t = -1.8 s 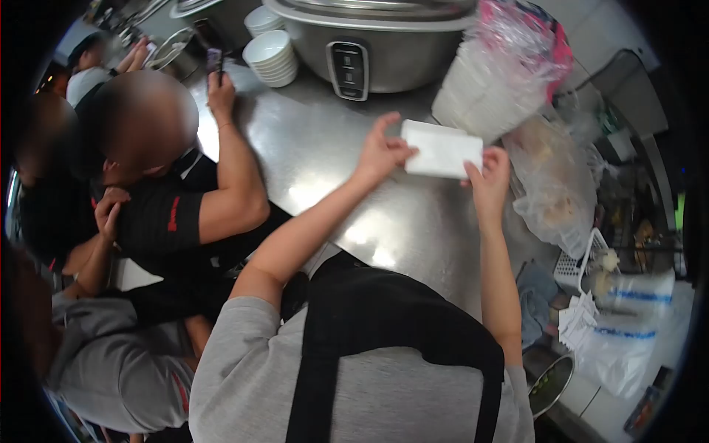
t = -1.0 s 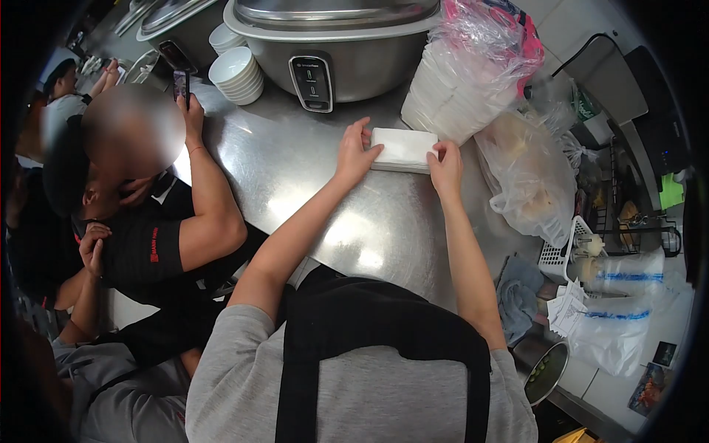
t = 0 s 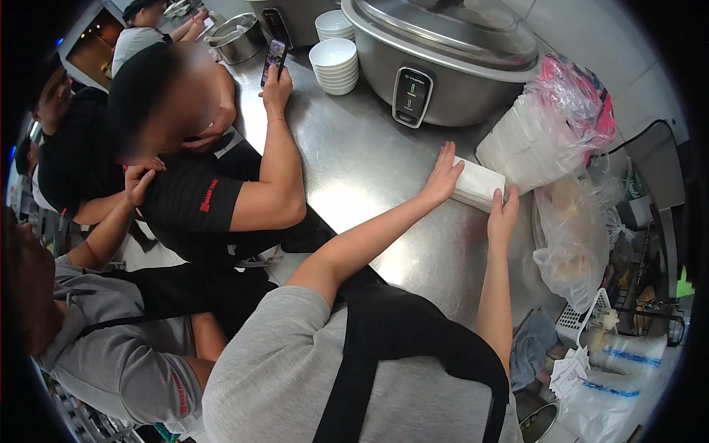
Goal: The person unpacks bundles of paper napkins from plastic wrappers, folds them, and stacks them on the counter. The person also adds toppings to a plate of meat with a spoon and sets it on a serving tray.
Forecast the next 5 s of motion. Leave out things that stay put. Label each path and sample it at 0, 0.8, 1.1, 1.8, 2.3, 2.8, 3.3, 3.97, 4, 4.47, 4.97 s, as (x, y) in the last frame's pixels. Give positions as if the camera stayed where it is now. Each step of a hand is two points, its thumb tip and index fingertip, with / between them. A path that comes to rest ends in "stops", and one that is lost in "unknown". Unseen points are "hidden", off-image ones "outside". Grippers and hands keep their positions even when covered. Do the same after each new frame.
left hand: (462, 159)/(450, 140) (471, 184)/(472, 161) (470, 185)/(472, 162) (457, 174)/(445, 148) (441, 196)/(441, 168) (555, 170)/(572, 143) (452, 202)/(459, 187) (446, 257)/(454, 248) (446, 257)/(454, 249) (445, 257)/(453, 250) (559, 303)/(576, 272)
right hand: (499, 188)/(513, 181) (476, 177)/(479, 163) (475, 177)/(479, 163) (485, 193)/(498, 183) (573, 262)/(572, 261) (615, 136)/(613, 128) unknown

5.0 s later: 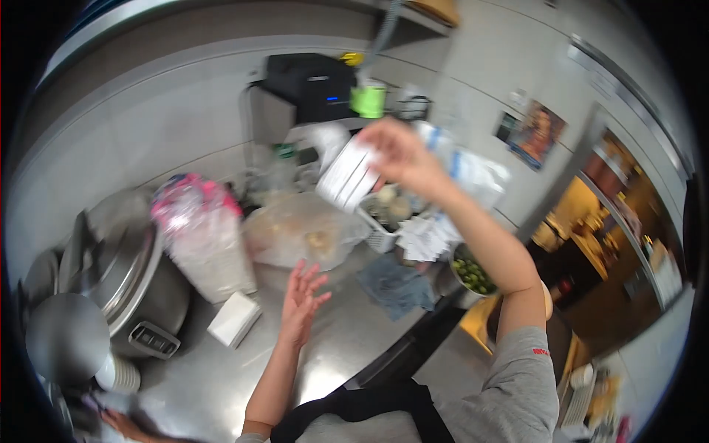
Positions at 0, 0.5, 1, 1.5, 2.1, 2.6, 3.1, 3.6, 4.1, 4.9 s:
printed order ticket: (348, 175) (408, 272) (403, 307) (465, 345) (477, 426) outside outside outside outside outside
printed order ticket: (328, 141) (521, 208) hidden hidden hidden hidden hidden hidden hidden hidden
left hand: (316, 295)/(305, 262) (410, 272)/(416, 257) (408, 308)/(403, 298) (465, 352)/(474, 331) (471, 426)/(481, 425) outside outside outside outside outside
right hand: (369, 163)/(361, 139) (547, 197)/(535, 184) (629, 103)/(631, 96) (603, 300)/(606, 284) outside outside outside outside outside outside

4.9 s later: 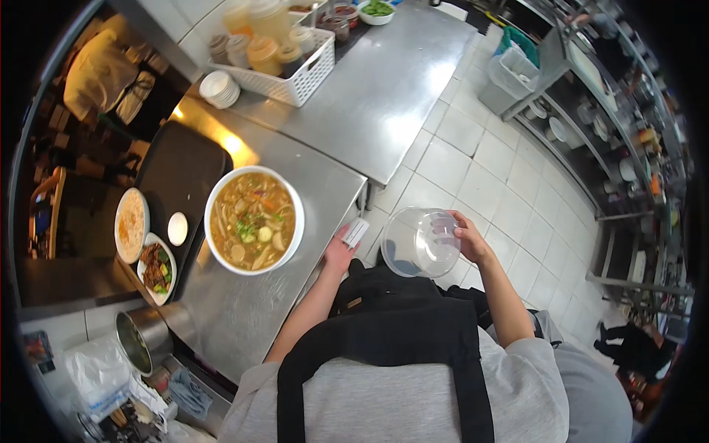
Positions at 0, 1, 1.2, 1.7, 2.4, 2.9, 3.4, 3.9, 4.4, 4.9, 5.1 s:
printed order ticket: (356, 233) (558, 115) (573, 116) (590, 89) (617, 62) hidden hidden hidden hidden hidden hidden
clear plastic tub: (421, 243) (581, 174) (594, 166) (629, 125) (642, 98) (642, 98) hidden hidden hidden hidden hidden
left hand: (327, 227)/(350, 221) (554, 117)/(553, 98) (569, 113)/(565, 94) (587, 86)/(587, 82) (618, 64)/(615, 57) (587, 59)/(581, 54) (588, 94)/(581, 88) (584, 172)/(578, 180) (547, 165)/(535, 179) (530, 313)/(511, 345) (490, 391)/(468, 426)
right hand: (456, 229)/(442, 211) (585, 186)/(583, 179) (598, 176)/(598, 173) (631, 129)/(632, 130) (621, 63)/(619, 55) unknown

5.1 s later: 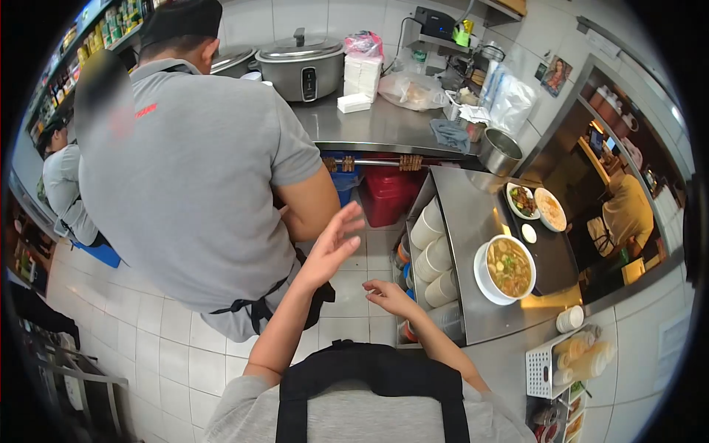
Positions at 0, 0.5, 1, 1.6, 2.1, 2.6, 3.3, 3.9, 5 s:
bundle of white paper napkins: hidden hidden hidden hidden hidden hidden (352, 100) (364, 82) (387, 75)
left hand: (357, 240)/(352, 205) (365, 207)/(342, 175) (336, 173)/(308, 154) (308, 133)/(301, 124) (354, 100)/(349, 92) (349, 105)/(345, 110) (349, 102)/(350, 107) (361, 80)/(360, 81) (365, 55)/(364, 54)
right hand: (367, 294)/(363, 284) (381, 204)/(377, 200) (366, 187)/(365, 187) (366, 125)/(363, 126) (347, 99)/(345, 89) (350, 100)/(351, 98) (359, 101)/(355, 97) (368, 79)/(368, 71) (386, 76)/(385, 73)

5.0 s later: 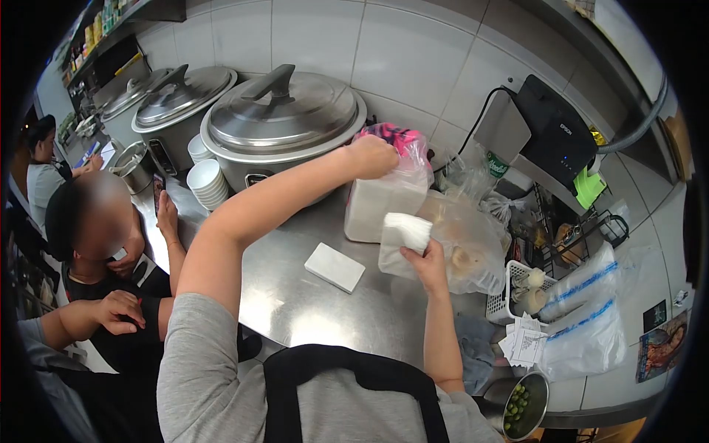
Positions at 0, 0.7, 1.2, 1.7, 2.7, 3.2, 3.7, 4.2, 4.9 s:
bundle of white paper napkins: (404, 243) (475, 126) (437, 117) (398, 122) hidden hidden hidden hidden hidden
pink and clear plastic napkin pack: (389, 186) (367, 203) (367, 203) (366, 200) (359, 185) (375, 183) (395, 181) (400, 189) (376, 186)
left hand: (382, 170)/(381, 163) (449, 178)/(442, 103) (433, 98)/(437, 83) (373, 155)/(376, 136) (397, 92)/(402, 86) (406, 87)/(405, 80) (433, 153)/(418, 144) (428, 163)/(416, 153) (381, 184)/(376, 181)
right hand: (401, 247)/(404, 233) (457, 159)/(477, 129) (439, 117)/(443, 92) (400, 126)/(406, 112) (415, 146)/(413, 147) (412, 144)/(413, 141) (445, 151)/(457, 138) (442, 140)/(446, 123) (389, 174)/(386, 167)

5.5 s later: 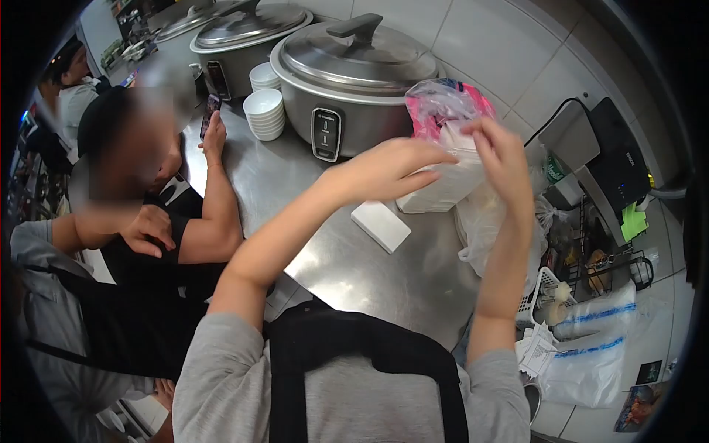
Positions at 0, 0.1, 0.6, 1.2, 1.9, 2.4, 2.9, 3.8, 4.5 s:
bundle of white paper napkins: hidden hidden (372, 216) (366, 214) (526, 127) (477, 117) hidden hidden hidden
pink and clear plastic napkin pack: (446, 147) (446, 147) (446, 147) (446, 147) (443, 150) (445, 154) (442, 163) stops
left hand: (435, 173)/(449, 159) (384, 204)/(396, 194) (352, 262)/(359, 257) (363, 228)/(363, 215) (439, 106)/(421, 57) (470, 65)/(473, 50) (485, 72)/(491, 53) (479, 64)/(482, 35) (478, 68)/(479, 40)
right hand: (466, 140)/(459, 133) (417, 192)/(414, 181) (377, 224)/(375, 209) (382, 228)/(375, 202) (508, 126)/(516, 121) (470, 129)/(474, 121) (452, 114)/(447, 115) (451, 117)/(444, 119) (448, 121)/(446, 128)

